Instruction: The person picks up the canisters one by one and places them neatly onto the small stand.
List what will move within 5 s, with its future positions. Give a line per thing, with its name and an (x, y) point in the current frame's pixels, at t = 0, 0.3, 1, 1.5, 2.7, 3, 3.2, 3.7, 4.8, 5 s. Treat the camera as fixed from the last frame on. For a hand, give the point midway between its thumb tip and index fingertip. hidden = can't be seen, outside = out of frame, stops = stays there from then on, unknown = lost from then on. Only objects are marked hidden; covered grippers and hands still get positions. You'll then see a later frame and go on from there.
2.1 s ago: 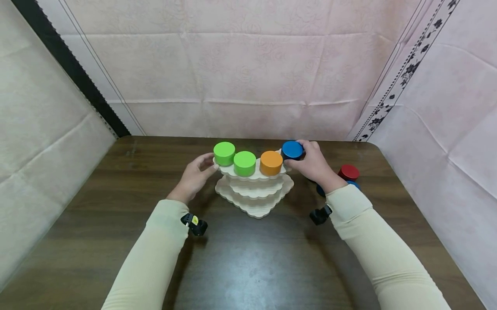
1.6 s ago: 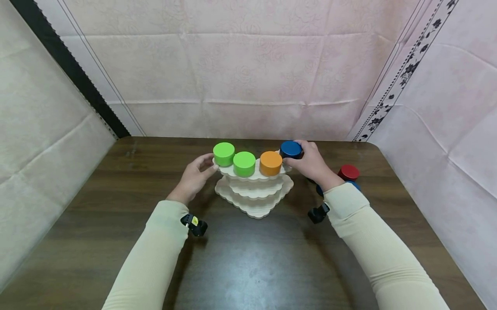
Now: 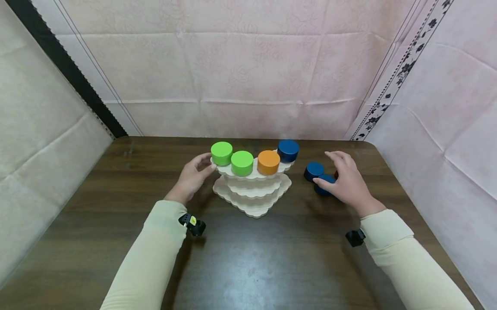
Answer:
blue round canister: (348, 187) (348, 187) (348, 187) (347, 189) (348, 190) (351, 190) (351, 188) (342, 186) (302, 185) (296, 184)
right hand: (318, 166) (327, 171) (339, 179) (342, 184) (344, 189) (348, 188) (347, 187) (338, 185) (300, 183) (293, 184)

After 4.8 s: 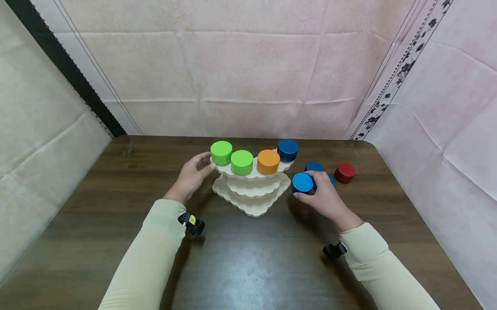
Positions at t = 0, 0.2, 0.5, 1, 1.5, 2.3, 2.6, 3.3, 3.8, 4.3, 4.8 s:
blue round canister: (302, 184) (296, 184) (291, 184) (288, 183) (287, 182) (284, 182) (283, 181) (276, 180) stops
right hand: (299, 183) (293, 183) (288, 183) (285, 183) (283, 184) (281, 181) (280, 182) (278, 181) (280, 180) (288, 181) (304, 179)

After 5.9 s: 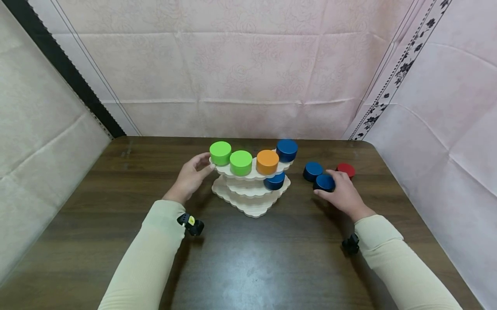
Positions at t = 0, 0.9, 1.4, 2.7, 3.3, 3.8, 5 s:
blue round canister: (324, 184) (324, 184) (327, 184) (310, 190) (295, 196) (282, 197) (255, 196)
right hand: (320, 181) (322, 183) (324, 183) (308, 188) (291, 196) (279, 198) (252, 197)

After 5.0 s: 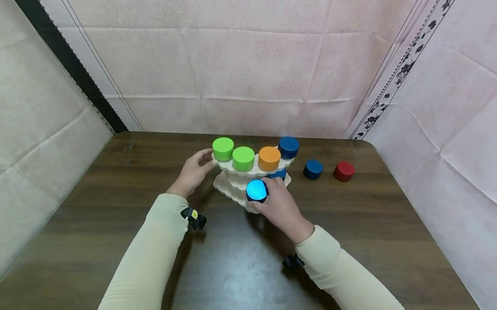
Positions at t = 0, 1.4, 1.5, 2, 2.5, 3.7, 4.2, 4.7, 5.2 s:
blue round canister: (257, 192) (251, 188) (251, 188) (251, 187) (247, 183) stops
right hand: (254, 193) (249, 189) (249, 188) (249, 187) (247, 186) (264, 183) (286, 177) (303, 169) (307, 164)

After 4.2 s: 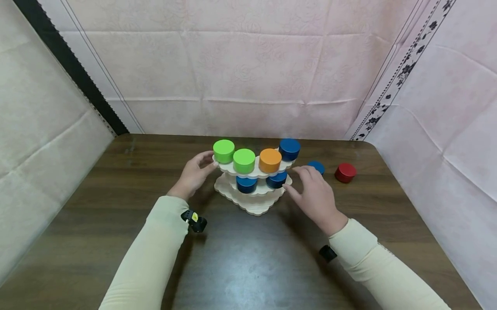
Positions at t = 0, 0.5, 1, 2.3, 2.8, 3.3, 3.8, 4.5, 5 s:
blue round canister: (315, 169) (315, 169) (315, 169) (314, 171) (315, 171) (315, 175) (306, 180) (294, 181) (290, 184)
right hand: (287, 178) (304, 171) (308, 166) (313, 170) (314, 170) (313, 174) (304, 179) (292, 181) (288, 183)

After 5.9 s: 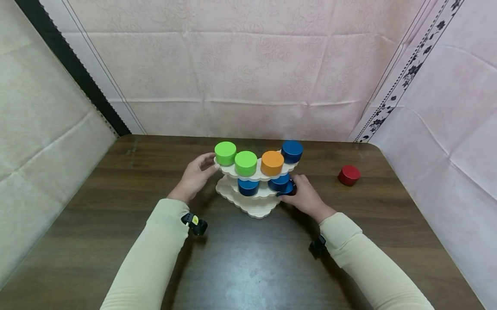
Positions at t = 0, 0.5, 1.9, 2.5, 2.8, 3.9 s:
right hand: (282, 187) (280, 188) (323, 175) (339, 168) (343, 168) (348, 174)

